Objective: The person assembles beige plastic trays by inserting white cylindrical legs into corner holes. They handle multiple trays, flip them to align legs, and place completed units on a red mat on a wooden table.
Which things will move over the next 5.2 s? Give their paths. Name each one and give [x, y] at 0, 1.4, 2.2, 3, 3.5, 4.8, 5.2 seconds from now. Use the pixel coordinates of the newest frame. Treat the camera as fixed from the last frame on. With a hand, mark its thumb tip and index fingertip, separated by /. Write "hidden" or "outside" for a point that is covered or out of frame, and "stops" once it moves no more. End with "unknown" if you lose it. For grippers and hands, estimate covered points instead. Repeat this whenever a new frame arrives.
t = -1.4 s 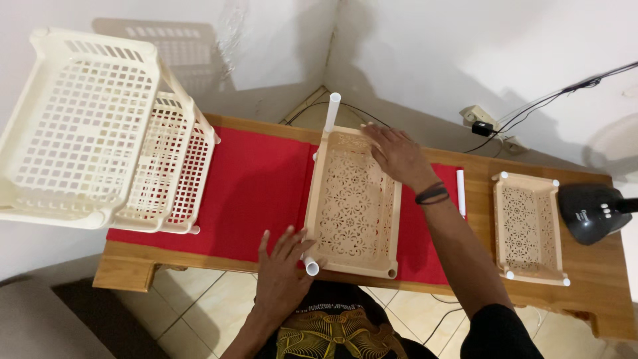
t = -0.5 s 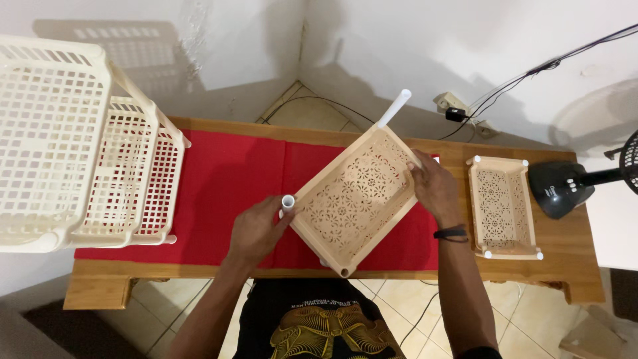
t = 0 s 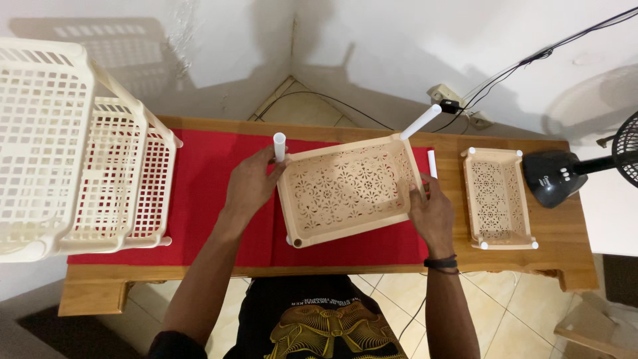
left hand: [287, 162]/[280, 154] [320, 224]/[284, 168] [317, 232]/[285, 169] [319, 232]/[285, 168] [327, 233]/[295, 173] [378, 235]/[352, 184] [394, 236]/[374, 183]
right hand: [413, 187]/[421, 175] [378, 207]/[409, 175] [382, 206]/[405, 176] [375, 215]/[404, 179] [364, 228]/[397, 182] [407, 230]/[438, 185] [421, 226]/[456, 183]

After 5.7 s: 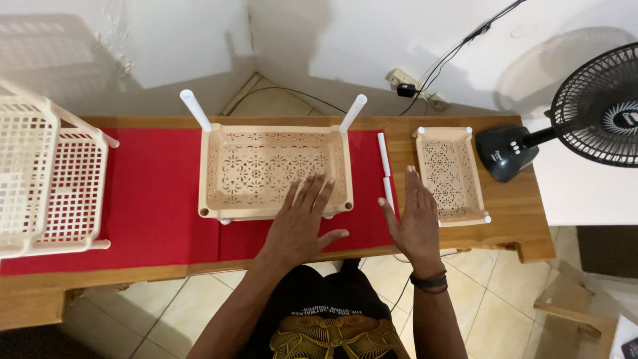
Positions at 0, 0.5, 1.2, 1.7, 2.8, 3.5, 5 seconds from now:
white cylindrical leg: [389, 197] [389, 197] [389, 197] [384, 202] [432, 199] [436, 198] [421, 197]
left hand: [348, 234]/[329, 180] [428, 235]/[406, 185] [402, 224]/[381, 206] [391, 226]/[379, 225] [443, 232]/[438, 236] [436, 217]/[446, 215] [425, 170]/[430, 171]
right hand: [381, 201]/[412, 169] [429, 200]/[456, 168] [393, 197]/[402, 174] [379, 200]/[387, 193] [437, 189]/[428, 177] [444, 180]/[419, 172] [428, 218]/[409, 210]

